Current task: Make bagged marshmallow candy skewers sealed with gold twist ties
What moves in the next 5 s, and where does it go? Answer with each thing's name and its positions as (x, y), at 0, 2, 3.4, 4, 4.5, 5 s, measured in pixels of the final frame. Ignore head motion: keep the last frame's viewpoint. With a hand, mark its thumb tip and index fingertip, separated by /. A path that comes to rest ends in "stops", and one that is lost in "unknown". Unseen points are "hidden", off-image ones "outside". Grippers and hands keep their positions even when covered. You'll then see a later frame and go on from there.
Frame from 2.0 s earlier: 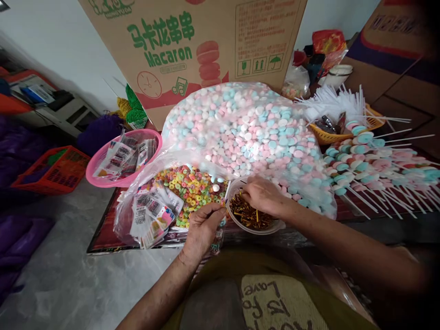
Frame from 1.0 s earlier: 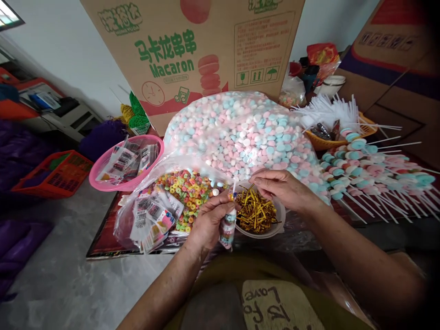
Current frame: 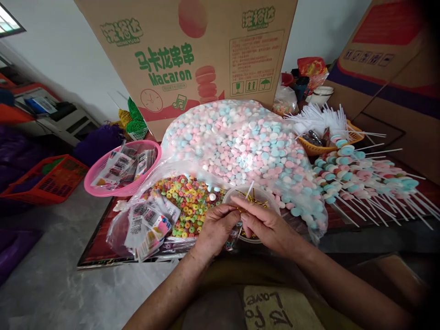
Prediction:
bagged marshmallow skewer: (235, 230) (221, 189) hidden hidden hidden hidden
left hand: (244, 210)/(246, 212) (176, 245)/(224, 256) unknown
right hand: (246, 217)/(230, 198) (217, 191)/(212, 199) unknown

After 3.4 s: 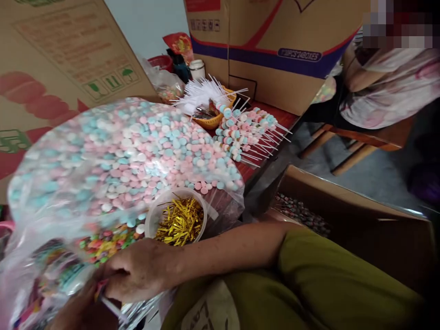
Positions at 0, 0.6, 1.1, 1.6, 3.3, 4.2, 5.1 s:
clear printed candy bag: hidden hidden hidden outside (138, 238) (143, 285) (132, 297)
pastel marshmallow skewer: hidden hidden hidden hidden (212, 138) (160, 237) (189, 262)

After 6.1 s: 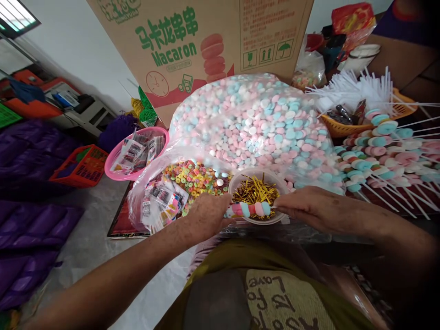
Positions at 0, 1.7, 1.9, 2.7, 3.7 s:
clear printed candy bag: (225, 214) hidden (222, 213) (224, 204) (225, 207)
pastel marshmallow skewer: (246, 210) (238, 217) (239, 208) (240, 203) (245, 204)
right hand: (283, 211)/(290, 220) (269, 209)/(260, 208) (274, 201)/(267, 205) (267, 203)/(275, 212) (285, 196)/(278, 204)

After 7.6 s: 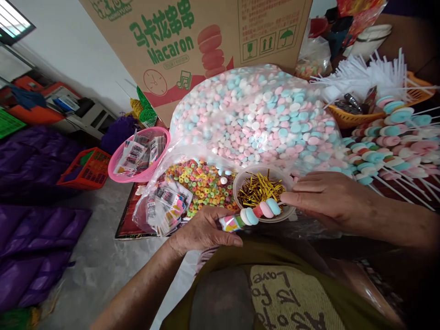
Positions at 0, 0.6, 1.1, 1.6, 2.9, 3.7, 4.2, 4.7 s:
clear printed candy bag: (229, 224) (230, 223) (227, 222) (233, 223) (223, 205) (233, 214) (238, 209) (239, 212)
pastel marshmallow skewer: (252, 215) (249, 218) (246, 214) (242, 223) (244, 206) (250, 211) (252, 207) (246, 211)
left hand: (245, 243)/(244, 230) (249, 250)/(235, 240) (246, 257)/(237, 238) (251, 244)/(252, 225) (227, 202)/(221, 204) (238, 205)/(238, 210) (241, 207)/(247, 196) (257, 224)/(243, 216)

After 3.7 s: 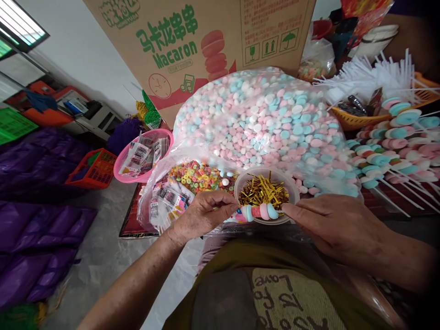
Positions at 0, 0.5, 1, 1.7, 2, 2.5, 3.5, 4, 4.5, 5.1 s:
clear printed candy bag: (234, 215) (238, 211) (239, 214) (229, 170) (212, 180) (219, 179) (231, 181) (231, 182) (235, 186) (204, 191)
pastel marshmallow skewer: (250, 213) (252, 209) (247, 213) (243, 180) (222, 190) (227, 185) (236, 197) (236, 197) (237, 202) (211, 200)
left hand: (238, 207)/(238, 212) (241, 208)/(247, 197) (257, 226)/(244, 218) (197, 176)/(194, 175) (202, 157)/(215, 163) (214, 173)/(228, 175) (243, 199)/(242, 202) (245, 199)/(244, 204) (230, 207)/(241, 190) (192, 173)/(203, 189)
right hand: (302, 215)/(288, 217) (305, 213)/(287, 214) (290, 215)/(278, 217) (268, 201)/(269, 212) (241, 208)/(248, 223) (245, 207)/(246, 217) (248, 203)/(249, 212) (249, 199)/(249, 209) (249, 213)/(242, 218) (246, 235)/(241, 231)

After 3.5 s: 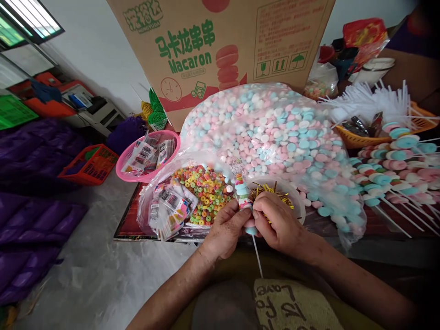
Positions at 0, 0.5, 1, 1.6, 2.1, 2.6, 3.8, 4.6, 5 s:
clear printed candy bag: (241, 189) (239, 189) (245, 194) (212, 197) (217, 178) (235, 209) (246, 207) (236, 206) (232, 205)
pastel marshmallow skewer: (245, 205) (244, 205) (247, 210) (219, 206) (225, 182) (243, 210) (248, 201) (241, 198) (233, 204)
left hand: (254, 208)/(251, 211) (255, 208)/(252, 213) (243, 215)/(251, 198) (203, 177)/(212, 194) (236, 193)/(239, 193) (240, 219)/(238, 203) (247, 209)/(244, 202) (236, 203)/(234, 206) (242, 214)/(237, 210)
right hand: (258, 212)/(257, 222) (257, 207)/(256, 218) (259, 222)/(251, 227) (252, 245)/(247, 240) (254, 202)/(253, 212) unknown

